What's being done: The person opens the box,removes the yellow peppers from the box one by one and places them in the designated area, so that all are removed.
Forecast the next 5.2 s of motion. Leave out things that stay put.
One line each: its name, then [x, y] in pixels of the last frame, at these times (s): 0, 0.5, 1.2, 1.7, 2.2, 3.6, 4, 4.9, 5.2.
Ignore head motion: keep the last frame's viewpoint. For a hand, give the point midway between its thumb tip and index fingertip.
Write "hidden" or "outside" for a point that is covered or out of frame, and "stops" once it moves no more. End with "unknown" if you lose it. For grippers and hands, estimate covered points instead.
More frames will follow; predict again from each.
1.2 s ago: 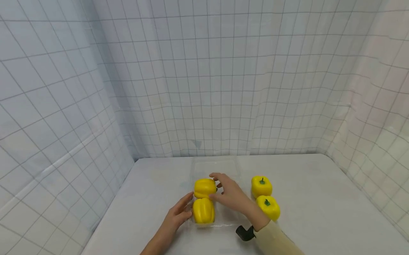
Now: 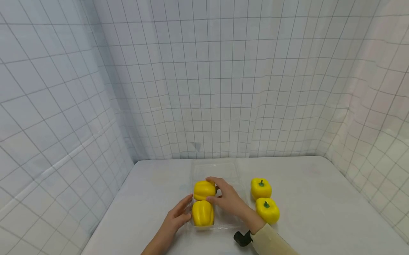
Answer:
yellow bell pepper: [204, 191] [205, 190] [207, 187] [207, 187] [207, 185] [226, 175] [238, 170] [260, 168] [268, 167]
right hand: [200, 187] [200, 187] [201, 188] [199, 188] [200, 187] [218, 175] [229, 169] [251, 165] [260, 164]

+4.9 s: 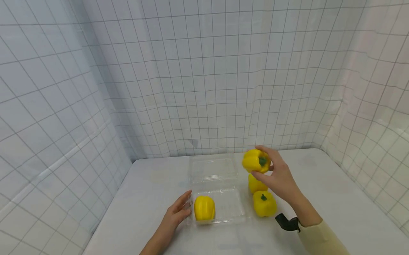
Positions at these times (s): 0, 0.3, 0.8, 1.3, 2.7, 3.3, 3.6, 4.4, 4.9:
yellow bell pepper: [256, 161] [264, 161] [278, 162] [284, 169] [278, 183] [275, 180] stops
right hand: [248, 159] [257, 158] [270, 160] [275, 167] [269, 181] [270, 180] [269, 180] [271, 178] [275, 177]

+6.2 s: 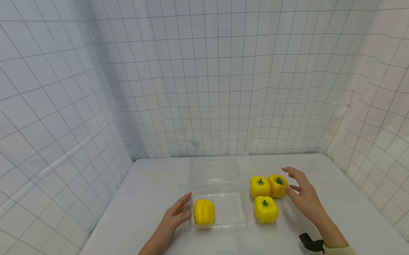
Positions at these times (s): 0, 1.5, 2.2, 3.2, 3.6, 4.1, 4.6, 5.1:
right hand: [277, 178] [259, 171] [242, 174] [214, 186] [206, 192] [199, 196] [193, 207] [195, 209]

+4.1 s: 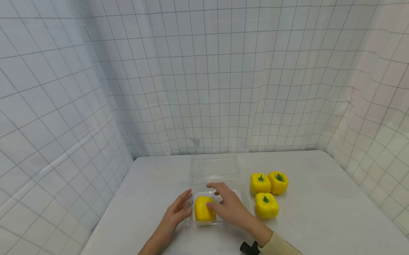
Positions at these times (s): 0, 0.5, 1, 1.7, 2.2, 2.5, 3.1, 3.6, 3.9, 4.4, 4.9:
yellow bell pepper: [205, 209] [205, 209] [205, 210] [207, 209] [208, 208] [208, 208] [211, 203] [214, 196] [216, 192] [220, 188] [225, 185]
right hand: [199, 194] [194, 204] [195, 207] [198, 208] [200, 208] [201, 208] [203, 202] [207, 196] [209, 192] [213, 189] [218, 187]

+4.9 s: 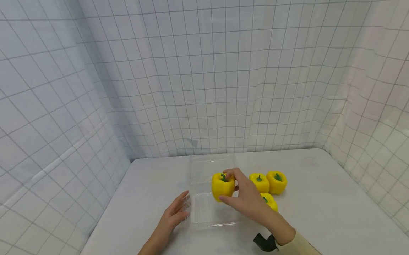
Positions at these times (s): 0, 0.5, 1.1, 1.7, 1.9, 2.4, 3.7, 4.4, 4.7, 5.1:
yellow bell pepper: [223, 186] [232, 185] [251, 181] [275, 181] [280, 183] [287, 189] [290, 204] [290, 205] [289, 204] [286, 203]
right hand: [216, 188] [224, 184] [243, 182] [266, 181] [271, 183] [277, 190] [282, 202] [281, 203] [282, 203] [279, 201]

